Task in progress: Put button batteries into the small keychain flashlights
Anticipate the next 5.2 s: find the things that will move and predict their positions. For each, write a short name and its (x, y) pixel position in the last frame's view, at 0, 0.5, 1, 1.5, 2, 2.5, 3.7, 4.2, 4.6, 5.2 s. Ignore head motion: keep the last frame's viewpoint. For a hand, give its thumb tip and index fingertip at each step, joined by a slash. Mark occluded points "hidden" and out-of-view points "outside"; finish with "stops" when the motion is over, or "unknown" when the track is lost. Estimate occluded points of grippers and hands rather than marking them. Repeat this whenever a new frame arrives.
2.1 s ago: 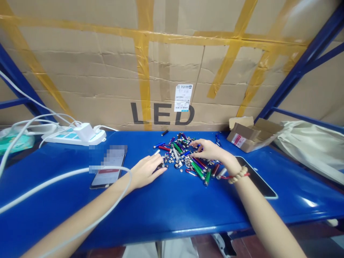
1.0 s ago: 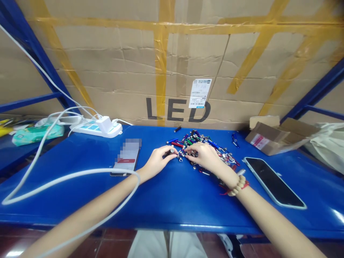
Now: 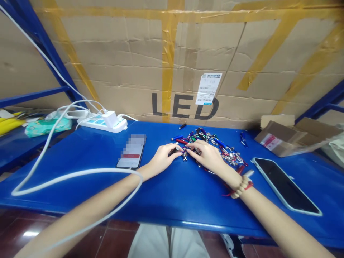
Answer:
black keychain flashlight: (174, 151) (173, 150) (168, 146) (168, 144) (179, 153) (179, 155) hidden (171, 146) (173, 149) (173, 154)
silver button battery: hidden hidden (189, 147) (191, 151) (186, 147) (181, 153) hidden hidden hidden hidden
silver button battery: hidden hidden hidden hidden hidden hidden hidden hidden (180, 163) (183, 152)
left hand: (183, 152)/(184, 153) (180, 150)/(182, 152) (177, 144)/(179, 145) (177, 143)/(179, 143) (182, 155)/(185, 152) (181, 157)/(186, 154) (170, 149)/(181, 145) (172, 144)/(176, 141) (176, 148)/(179, 148) (177, 151)/(174, 157)
right hand: (188, 150)/(187, 148) (185, 155)/(185, 154) (191, 150)/(188, 149) (192, 153)/(192, 153) (186, 149)/(185, 149) (182, 155)/(181, 154) (188, 149)/(186, 147) (176, 164)/(173, 161) (178, 166)/(182, 163) (183, 154)/(185, 153)

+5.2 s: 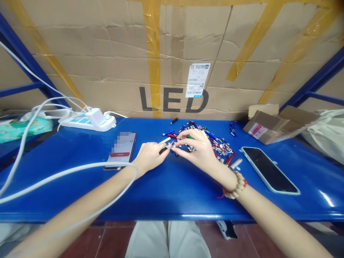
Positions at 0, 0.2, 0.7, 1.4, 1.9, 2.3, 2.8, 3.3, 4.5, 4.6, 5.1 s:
black keychain flashlight: (164, 150) (165, 151) (166, 152) (164, 147) (168, 165) (165, 163) (163, 153) hidden (168, 147) (168, 148) (164, 142)
silver button battery: hidden hidden hidden hidden hidden (177, 151) (179, 141) (178, 142) (170, 147) hidden hidden
left hand: (168, 146)/(165, 152) (168, 150)/(167, 153) (168, 151)/(168, 154) (169, 143)/(164, 153) (179, 165)/(168, 165) (174, 157)/(162, 166) (168, 151)/(160, 153) (162, 145)/(169, 142) (170, 148)/(172, 150) (170, 147)/(171, 150) (169, 141)/(168, 146)
right hand: (173, 148)/(176, 148) (173, 149)/(173, 148) (172, 152)/(170, 151) (184, 137)/(181, 136) (179, 148)/(179, 147) (179, 149)/(182, 149) (180, 142)/(182, 143) (180, 142)/(180, 143) (175, 150)/(170, 148) (175, 151)/(170, 147) (174, 154)/(171, 152)

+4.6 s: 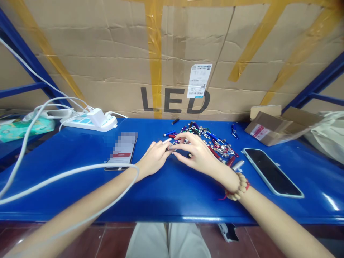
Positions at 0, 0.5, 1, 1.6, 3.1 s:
black keychain flashlight: (169, 148) (165, 143) (163, 140) (162, 139) (170, 146)
left hand: (171, 148)/(173, 151) (170, 142)/(170, 147) (167, 140)/(167, 144) (166, 138)/(167, 143) (172, 147)/(173, 149)
right hand: (176, 152)/(171, 148) (175, 155)/(172, 153) (170, 161)/(166, 157) (168, 160)/(164, 151) (177, 147)/(174, 146)

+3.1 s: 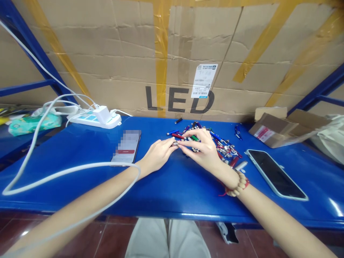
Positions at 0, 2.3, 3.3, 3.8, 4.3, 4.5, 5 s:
right hand: (182, 145)/(178, 144) (180, 147)/(178, 146) (184, 146)/(180, 146) (184, 146)/(181, 145) (194, 136)/(189, 133) (216, 121)/(208, 120) (193, 141)/(190, 140)

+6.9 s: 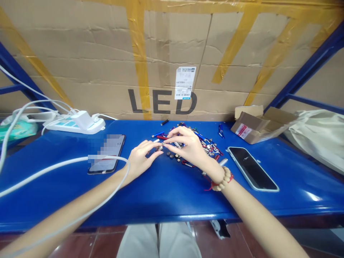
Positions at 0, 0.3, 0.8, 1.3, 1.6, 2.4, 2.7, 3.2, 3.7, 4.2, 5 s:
silver button battery: hidden hidden hidden hidden hidden hidden hidden (179, 144) (179, 145) (169, 142) (164, 151)
right hand: (166, 144)/(165, 143) (165, 145)/(164, 144) (163, 149)/(161, 149) (175, 136)/(171, 134) (190, 130)/(186, 130) (182, 144)/(183, 144) (181, 144)/(182, 145) (180, 144)/(181, 142) (180, 146)/(179, 145) (170, 143)/(172, 144) (165, 150)/(166, 150)

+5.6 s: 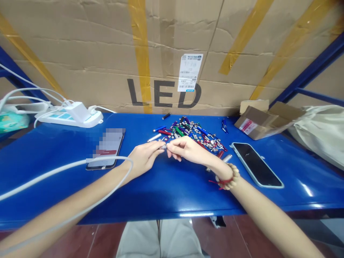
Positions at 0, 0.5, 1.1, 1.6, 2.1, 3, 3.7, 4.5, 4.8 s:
black keychain flashlight: (162, 148) (160, 146) (155, 141) (156, 142) (159, 147) (161, 151) (161, 151) (160, 153) (161, 154)
left hand: (162, 149)/(166, 148) (163, 147)/(166, 143) (160, 141)/(159, 140) (160, 142)/(160, 142) (164, 147)/(165, 145) (167, 151)/(167, 148) (167, 151)/(168, 149) (165, 155)/(166, 154) (165, 155)/(165, 153)
right hand: (166, 146)/(170, 158) (168, 143)/(170, 148) (181, 140)/(185, 141) (173, 149)/(175, 147) (189, 120)/(193, 118) (184, 134)/(178, 131) (182, 132)/(177, 131) (176, 146)/(174, 146) (175, 146)/(173, 140)

